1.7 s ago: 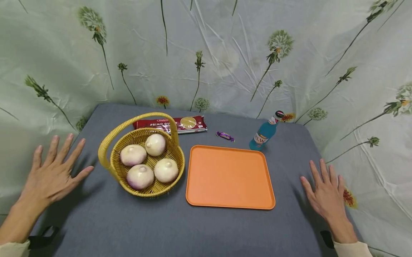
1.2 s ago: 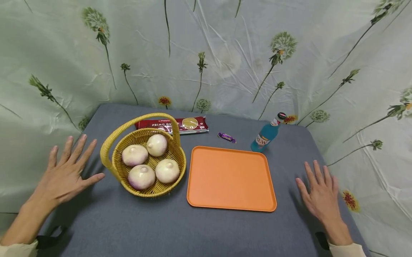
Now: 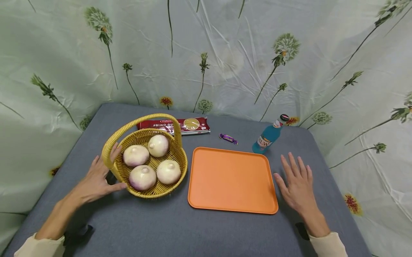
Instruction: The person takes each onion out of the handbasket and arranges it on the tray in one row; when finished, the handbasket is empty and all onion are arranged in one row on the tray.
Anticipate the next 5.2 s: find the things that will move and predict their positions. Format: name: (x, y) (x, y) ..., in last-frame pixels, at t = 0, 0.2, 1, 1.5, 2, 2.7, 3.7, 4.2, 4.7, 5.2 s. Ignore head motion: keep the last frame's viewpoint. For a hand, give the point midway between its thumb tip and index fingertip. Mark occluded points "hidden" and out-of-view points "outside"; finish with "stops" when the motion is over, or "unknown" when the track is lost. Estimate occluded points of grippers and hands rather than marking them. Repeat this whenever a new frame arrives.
right hand: (277, 166) (275, 165) (254, 158) (239, 155) (227, 155) (207, 156) (176, 165) (166, 165) (162, 169) (160, 173)

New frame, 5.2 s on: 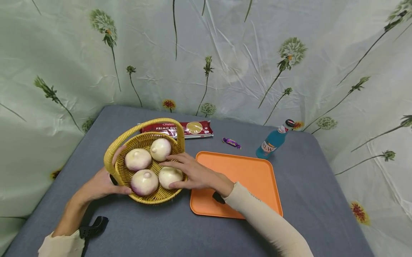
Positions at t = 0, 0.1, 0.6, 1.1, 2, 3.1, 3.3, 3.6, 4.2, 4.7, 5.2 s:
white peeled onion: (171, 177) (171, 177) (171, 177) (171, 177) (170, 176) (181, 170) (186, 170) (194, 170) (211, 172) (230, 172) (241, 174)
right hand: (162, 178) (162, 178) (161, 179) (161, 180) (161, 177) (173, 173) (178, 172) (186, 172) (204, 173) (222, 173) (234, 174)

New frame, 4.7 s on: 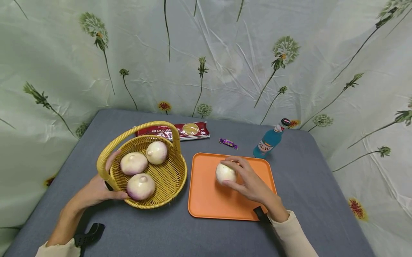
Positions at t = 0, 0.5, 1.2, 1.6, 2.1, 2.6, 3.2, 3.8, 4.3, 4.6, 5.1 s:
white peeled onion: (227, 173) (238, 174) (252, 177) (258, 180) (264, 183) stops
right hand: (219, 174) (231, 175) (247, 177) (253, 179) (259, 183) (259, 185) stops

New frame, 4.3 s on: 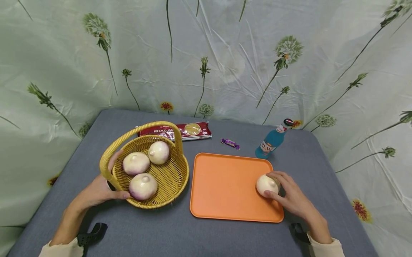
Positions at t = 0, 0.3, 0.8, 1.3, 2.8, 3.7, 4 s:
right hand: (265, 185) (264, 185) (264, 185) (264, 180) (225, 173) (190, 174) (178, 177)

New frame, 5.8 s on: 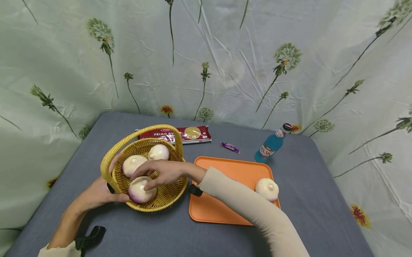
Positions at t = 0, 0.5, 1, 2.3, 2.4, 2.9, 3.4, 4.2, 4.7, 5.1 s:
purple-tinged peeled onion: (142, 190) (143, 190) (143, 190) (148, 187) (148, 186) (151, 185) (155, 182) (167, 178) (179, 178) (190, 179)
right hand: (134, 186) (135, 191) (135, 192) (140, 188) (140, 187) (143, 186) (147, 182) (160, 179) (173, 178) (184, 179)

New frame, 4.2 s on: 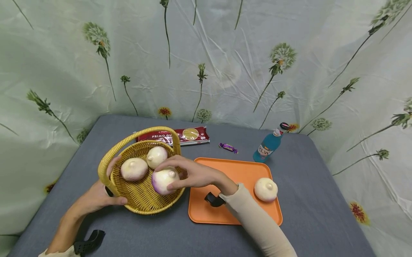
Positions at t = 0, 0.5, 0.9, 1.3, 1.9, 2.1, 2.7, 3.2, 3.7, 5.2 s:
purple-tinged peeled onion: (165, 180) (177, 179) (189, 180) (196, 177) (210, 178) (214, 178) (229, 180) (238, 181) (241, 183) (244, 186)
right hand: (158, 181) (171, 180) (182, 180) (191, 178) (205, 179) (209, 179) (223, 181) (233, 181) (237, 183) (238, 185)

